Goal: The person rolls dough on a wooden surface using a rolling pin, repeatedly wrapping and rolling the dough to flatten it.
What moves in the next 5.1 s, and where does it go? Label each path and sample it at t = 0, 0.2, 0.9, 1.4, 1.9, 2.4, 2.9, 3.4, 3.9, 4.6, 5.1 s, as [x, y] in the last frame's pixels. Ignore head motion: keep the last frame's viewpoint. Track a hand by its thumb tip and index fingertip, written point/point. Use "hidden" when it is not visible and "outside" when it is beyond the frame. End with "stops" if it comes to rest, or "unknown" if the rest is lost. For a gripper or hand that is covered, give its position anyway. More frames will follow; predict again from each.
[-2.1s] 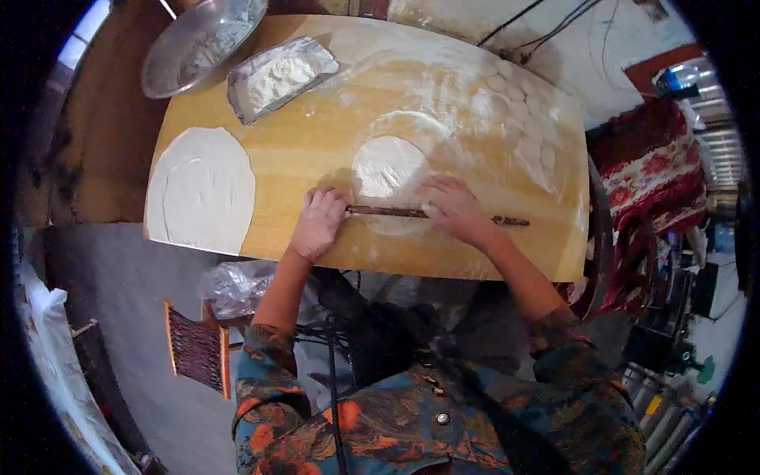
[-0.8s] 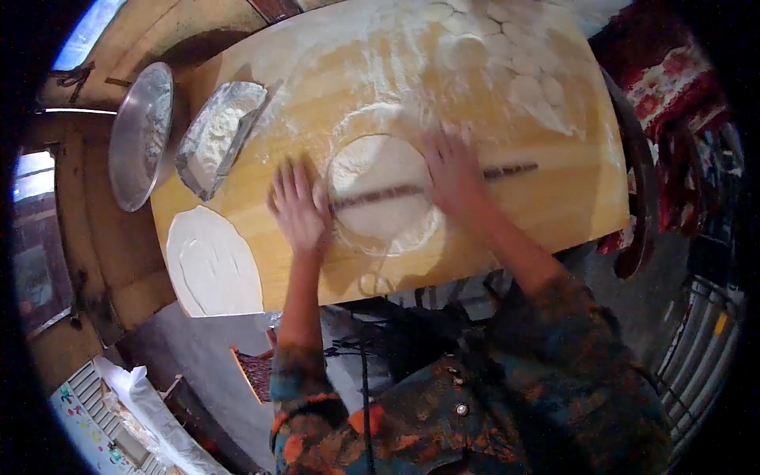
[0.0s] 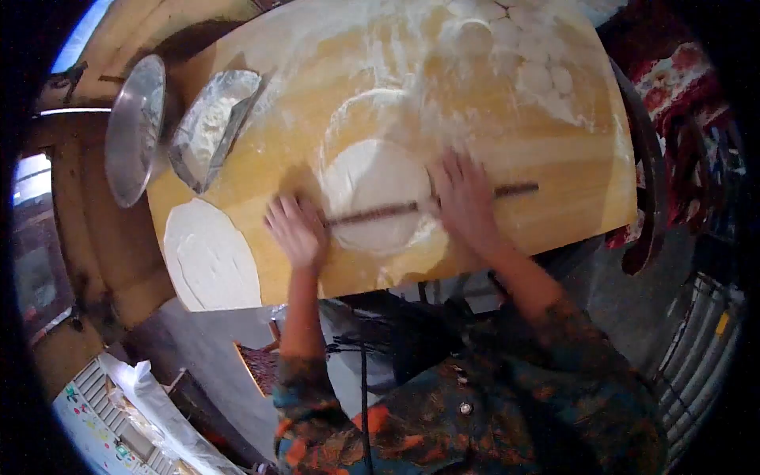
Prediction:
long thin dark wooden rolling pin: [406, 208] [393, 166] [411, 222] [390, 164] [363, 196] [417, 211] [433, 221] [406, 136] [381, 83] [427, 178] [408, 146]
round flattened dough sheet: [376, 196] [371, 177] [371, 193] [362, 178] [363, 177] [401, 190] [429, 205] [402, 127] [383, 77] [407, 130] [411, 112]
left hand: [305, 201]/[292, 192] [298, 156]/[281, 140] [335, 218]/[321, 213] [272, 153]/[254, 145] [346, 210]/[325, 211] [378, 224]/[386, 202] [407, 233]/[410, 200] [393, 127]/[362, 94] [331, 89]/[312, 71] [355, 194]/[332, 182] [391, 134]/[399, 113]
right hand: [433, 200]/[437, 164] [416, 136]/[418, 91] [443, 219]/[441, 185] [409, 121]/[410, 88] [401, 224]/[379, 199] [433, 217]/[419, 197] [429, 210]/[430, 169] [406, 118]/[402, 83] [426, 67]/[420, 42] [464, 206]/[452, 184] [419, 158]/[411, 133]

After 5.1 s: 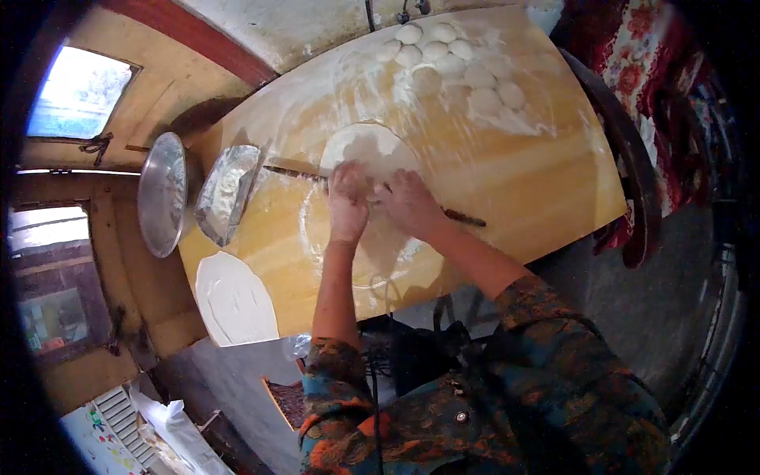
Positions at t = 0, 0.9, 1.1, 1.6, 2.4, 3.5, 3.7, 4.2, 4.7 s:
long thin dark wooden rolling pin: [375, 192] [386, 218] [358, 156] [373, 183] [377, 191] [396, 187] [376, 138] [392, 191] [381, 204]
round flattened dough sheet: [372, 164] [385, 201] [357, 154] [366, 159] [373, 160] [388, 185] [372, 139] [380, 157] [381, 167]
left hand: [360, 185]/[362, 167] [398, 255]/[383, 224] [336, 140]/[312, 125] [337, 218]/[321, 196] [361, 183]/[358, 173] [385, 204]/[366, 174] [322, 122]/[301, 107] [336, 220]/[323, 200] [347, 205]/[329, 205]
right hand: [387, 201]/[376, 181] [408, 243]/[398, 211] [359, 123]/[360, 92] [428, 176]/[420, 152] [394, 215]/[383, 189] [394, 200]/[390, 164] [383, 87]/[380, 58] [447, 196]/[436, 170] [412, 231]/[400, 207]

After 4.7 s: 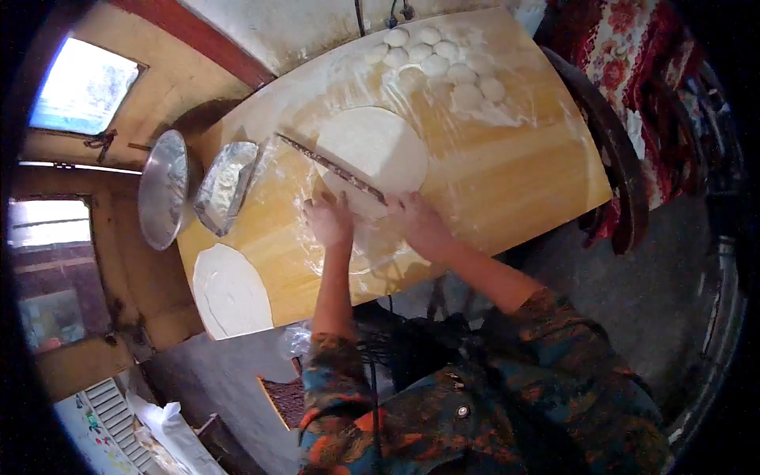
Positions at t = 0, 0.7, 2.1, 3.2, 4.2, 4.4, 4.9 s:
long thin dark wooden rolling pin: [370, 191] [408, 220] [355, 125] [371, 186] [372, 155] [382, 175] [358, 121]
round flattened dough sheet: [370, 160] [393, 190] [352, 121] [370, 150] [365, 155] [372, 162] [353, 118]
left hand: [339, 196]/[323, 196] [381, 238]/[391, 223] [312, 152]/[300, 134] [351, 184]/[357, 167] [348, 147]/[325, 126] [368, 187]/[345, 161] [312, 141]/[298, 127]
right hand: [400, 217]/[388, 195] [424, 231]/[412, 213] [398, 119]/[390, 99] [381, 201]/[369, 177] [374, 148]/[372, 115] [391, 181]/[383, 154] [395, 110]/[391, 88]

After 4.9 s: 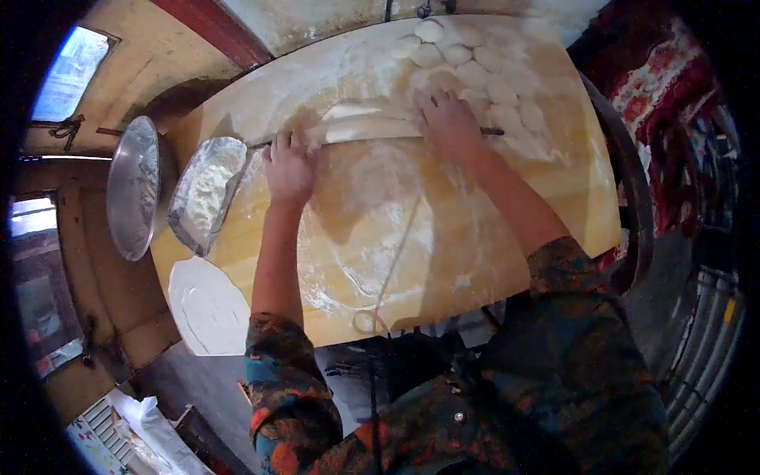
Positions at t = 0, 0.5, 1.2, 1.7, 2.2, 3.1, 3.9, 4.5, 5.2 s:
long thin dark wooden rolling pin: [374, 129] [408, 265] [380, 215] [427, 276] [413, 228] [363, 274] [341, 182] [377, 255] [389, 309]
round flattened dough sheet: [369, 125] [384, 187] [388, 170] [411, 229] [398, 205] [359, 268] [339, 183] [362, 219] [365, 243]
left hand: [314, 146]/[297, 126] [335, 280]/[315, 261] [354, 218]/[367, 197] [406, 278]/[415, 252] [372, 224]/[374, 199] [347, 307]/[331, 279] [275, 178]/[255, 155] [314, 298]/[296, 276] [341, 328]/[334, 314]
right hand: [423, 123]/[421, 94] [457, 274]/[439, 251] [393, 233]/[387, 214] [431, 305]/[427, 270] [412, 224]/[408, 190] [383, 277]/[371, 238] [388, 116]/[388, 81] [457, 241]/[454, 217] [469, 299]/[457, 288]

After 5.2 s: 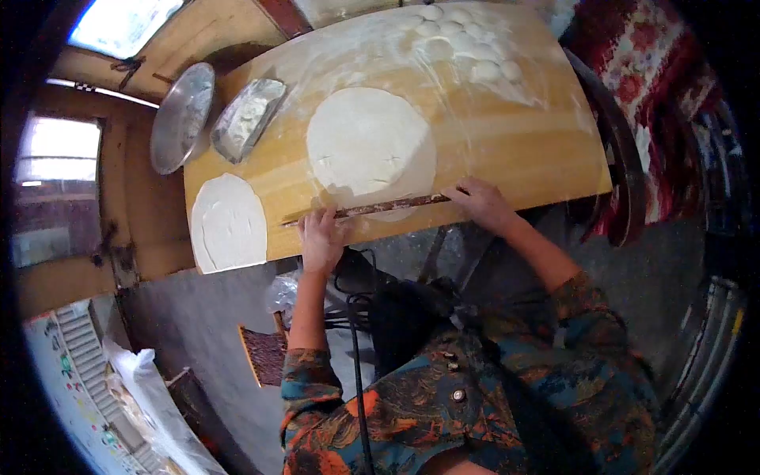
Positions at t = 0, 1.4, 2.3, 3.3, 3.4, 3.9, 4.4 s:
long thin dark wooden rolling pin: [386, 207] [355, 229] [312, 234] [277, 306] [275, 310] [282, 305] [306, 288]
left hand: [342, 224]/[337, 209] [327, 231]/[320, 220] [300, 250]/[299, 243] [262, 312]/[261, 313] [260, 315]/[260, 317] [268, 310]/[267, 311] [281, 293]/[282, 291]
right hand: [458, 207]/[447, 195] [389, 131]/[378, 129] [393, 151]/[378, 143] [377, 123]/[383, 110] [382, 120]/[388, 107] [378, 137]/[388, 130] [399, 172]/[392, 155]

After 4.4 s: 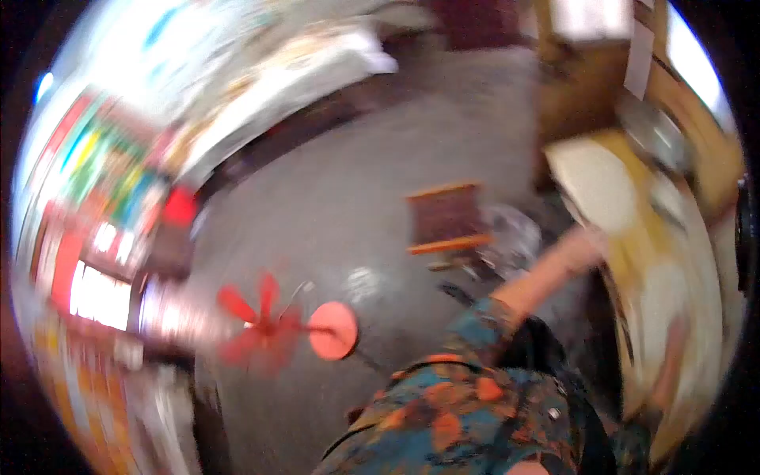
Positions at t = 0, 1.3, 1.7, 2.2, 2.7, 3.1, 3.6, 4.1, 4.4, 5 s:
long thin dark wooden rolling pin: [606, 275] [651, 313] [639, 300] [659, 306] [646, 327] [667, 306] [676, 287] [675, 287] [649, 321] [651, 317]
round flattened dough sheet: [661, 315] [671, 299] [665, 297] [675, 296] [657, 316] [668, 298] [676, 282] [680, 281] [673, 299] [667, 307]
left hand: [598, 252]/[596, 251] [653, 299]/[664, 295] [631, 293]/[642, 293] [659, 295]/[672, 286] [638, 307]/[646, 308] [659, 281]/[673, 264] [676, 247]/[679, 233] [653, 247]/[659, 234] [624, 270]/[634, 258] [619, 276]/[616, 263]
right hand: [661, 326]/[666, 317] [648, 327]/[661, 323] [634, 319]/[644, 305] [651, 321]/[665, 311] [638, 351]/[650, 337] [668, 312]/[683, 303] [693, 294]/[702, 290] [676, 330]/[687, 323] [648, 362]/[660, 354] [639, 341]/[646, 333]

